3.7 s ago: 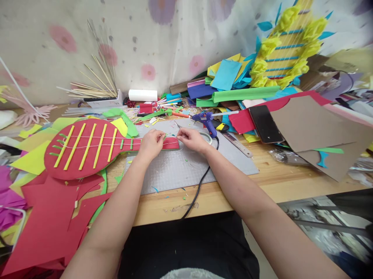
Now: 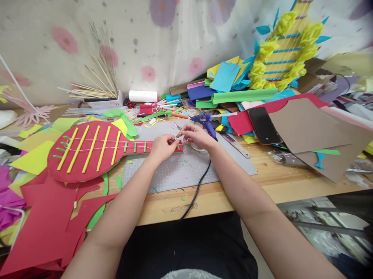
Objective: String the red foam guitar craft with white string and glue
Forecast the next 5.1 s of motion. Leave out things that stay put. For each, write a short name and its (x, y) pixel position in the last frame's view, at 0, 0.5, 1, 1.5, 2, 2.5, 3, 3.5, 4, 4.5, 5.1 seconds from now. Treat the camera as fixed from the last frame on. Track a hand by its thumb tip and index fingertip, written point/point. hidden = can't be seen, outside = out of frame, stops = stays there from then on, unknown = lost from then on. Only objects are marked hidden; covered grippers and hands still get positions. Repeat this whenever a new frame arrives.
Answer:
left hand: (180, 141)/(176, 145) (175, 140)/(171, 142) (171, 141)/(168, 140) (172, 143)/(173, 139) (172, 140)/(174, 139) (174, 138)/(174, 136) (171, 139)/(172, 137) (172, 140)/(172, 139) (171, 141)/(172, 139) (170, 139)/(170, 137) (172, 142)/(173, 139)
right hand: (180, 133)/(183, 133) (182, 134)/(184, 135) (178, 139)/(179, 140) (177, 143)/(177, 144) (178, 144)/(177, 145) (178, 141)/(180, 142) (178, 137)/(177, 133) (174, 134)/(177, 137) (176, 134)/(176, 134) (173, 138)/(178, 133) (175, 140)/(178, 136)

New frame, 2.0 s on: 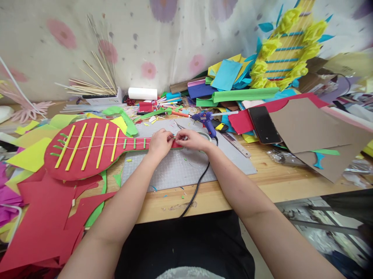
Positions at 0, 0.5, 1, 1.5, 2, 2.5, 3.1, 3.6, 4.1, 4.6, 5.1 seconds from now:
left hand: (172, 138)/(173, 138) (174, 136)/(174, 134) (171, 137)/(172, 135) (172, 139)/(172, 138) (171, 139)/(171, 137) (170, 138)/(170, 136) (172, 140)/(172, 138) (172, 137)/(171, 136) (171, 136)/(170, 135) (176, 140)/(170, 137) (180, 137)/(177, 140)
right hand: (178, 142)/(177, 143) (178, 139)/(180, 140) (178, 135)/(177, 131) (174, 133)/(177, 135) (176, 132)/(176, 133) (173, 137)/(178, 132) (174, 138)/(178, 134) (177, 133)/(178, 135) (177, 131)/(180, 134) (178, 127)/(182, 131) (179, 128)/(183, 130)

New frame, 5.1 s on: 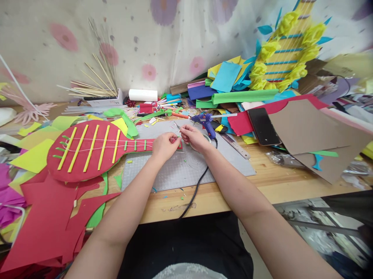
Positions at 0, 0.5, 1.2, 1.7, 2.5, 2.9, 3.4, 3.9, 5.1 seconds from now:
white string: (179, 137) (176, 136) (174, 136) (171, 138) stops
small green foam strip: (180, 138) hidden hidden (172, 137) stops
left hand: (180, 138)/(177, 141) (176, 137)/(175, 140) (174, 136)/(171, 141) (172, 139)/(168, 140) (170, 137)/(169, 141) (168, 138)/(166, 144) (169, 135)/(161, 141) (167, 139)/(166, 139) (169, 136)/(155, 139)
right hand: (179, 129)/(182, 131) (176, 149)/(172, 133) (171, 149)/(171, 136) (173, 136)/(175, 139) (173, 137)/(175, 139) stops

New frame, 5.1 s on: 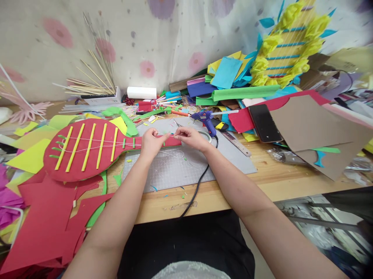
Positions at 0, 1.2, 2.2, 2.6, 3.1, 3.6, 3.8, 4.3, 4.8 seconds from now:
left hand: (168, 134)/(154, 137) (170, 140)/(172, 141) (170, 137)/(171, 135) (171, 136)/(172, 135) (171, 139)/(171, 140) (170, 137)/(171, 139) (170, 136)/(171, 139) (169, 135)/(169, 136) (167, 135)/(165, 135)

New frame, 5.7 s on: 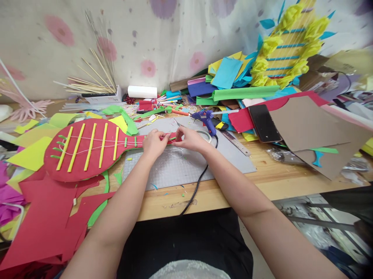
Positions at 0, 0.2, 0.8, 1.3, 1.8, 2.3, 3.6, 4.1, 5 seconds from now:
small green foam strip: (173, 143) (170, 141) (170, 140) (172, 139) (173, 140) (172, 140) (170, 138) (172, 135) hidden
right hand: (173, 144)/(176, 139) (173, 142)/(174, 142) (171, 142)/(172, 142) (171, 133)/(176, 134) (172, 132)/(179, 137) (172, 134)/(177, 138) (172, 135)/(176, 139) (174, 136)/(180, 139) (176, 137)/(172, 136)

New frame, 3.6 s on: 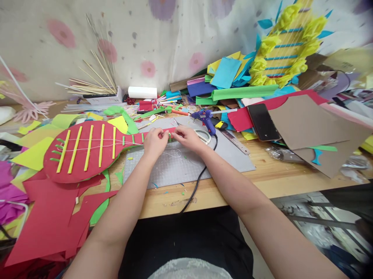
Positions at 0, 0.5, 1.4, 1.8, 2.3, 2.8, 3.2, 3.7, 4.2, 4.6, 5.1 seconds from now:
left hand: (166, 132)/(164, 138) (165, 133)/(165, 138) (167, 136)/(164, 138) (168, 137)/(166, 138) (171, 138)/(169, 138) (170, 138)/(172, 137) (170, 136)/(170, 135) (168, 135)/(168, 135) stops

